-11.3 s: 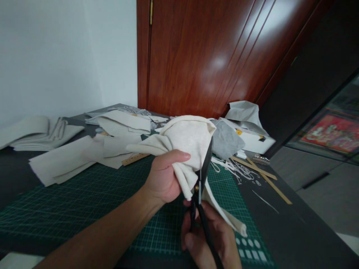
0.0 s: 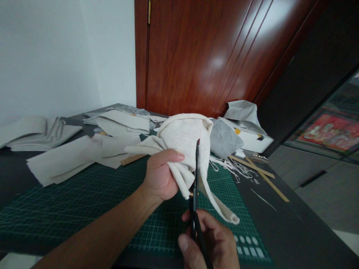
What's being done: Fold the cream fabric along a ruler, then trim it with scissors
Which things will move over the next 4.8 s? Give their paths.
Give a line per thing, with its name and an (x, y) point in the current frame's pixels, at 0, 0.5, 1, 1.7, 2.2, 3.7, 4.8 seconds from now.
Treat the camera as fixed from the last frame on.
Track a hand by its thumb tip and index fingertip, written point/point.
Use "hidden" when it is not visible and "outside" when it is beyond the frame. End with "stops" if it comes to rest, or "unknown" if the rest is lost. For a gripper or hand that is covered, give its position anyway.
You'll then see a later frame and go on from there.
cream fabric piece: (179, 140) (174, 138) (169, 136) (173, 140) (171, 140) (177, 144) (182, 148)
black tailor scissors: hidden (195, 192) (191, 191) (193, 191) (190, 193) (237, 131) (213, 131)

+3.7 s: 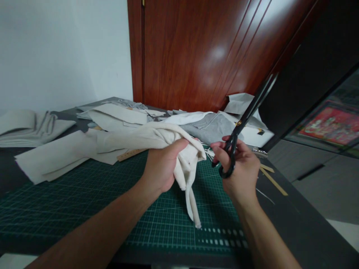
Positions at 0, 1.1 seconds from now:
black tailor scissors: (240, 124) (214, 124)
left hand: (199, 139)/(193, 135) (207, 153)/(200, 144)
right hand: (214, 144)/(222, 140) (202, 135)/(207, 131)

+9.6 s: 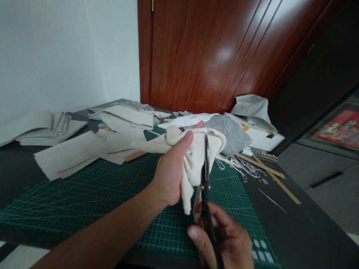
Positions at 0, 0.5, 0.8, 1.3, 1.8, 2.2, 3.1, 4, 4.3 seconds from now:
cream fabric piece: (192, 154) (191, 154) (192, 156) (176, 143) (168, 141) (165, 141) (162, 139) (167, 142) (169, 143)
black tailor scissors: (205, 188) (204, 186) (208, 184) (207, 181) (204, 183) (202, 186) (200, 187) (202, 177) (203, 175)
left hand: (194, 131)/(197, 125) (192, 131)/(200, 126) (196, 134)/(205, 131) (210, 150)/(205, 132) (205, 146)/(199, 136) (200, 141)/(196, 138) (196, 132)/(187, 130) (197, 133)/(192, 132) (198, 134)/(192, 139)
right hand: (184, 226)/(191, 214) (185, 228)/(191, 212) (191, 220)/(195, 208) (192, 215)/(196, 203) (189, 220)/(193, 208) (188, 226)/(192, 212) (185, 234)/(190, 213) (196, 223)/(191, 200) (193, 218)/(192, 200)

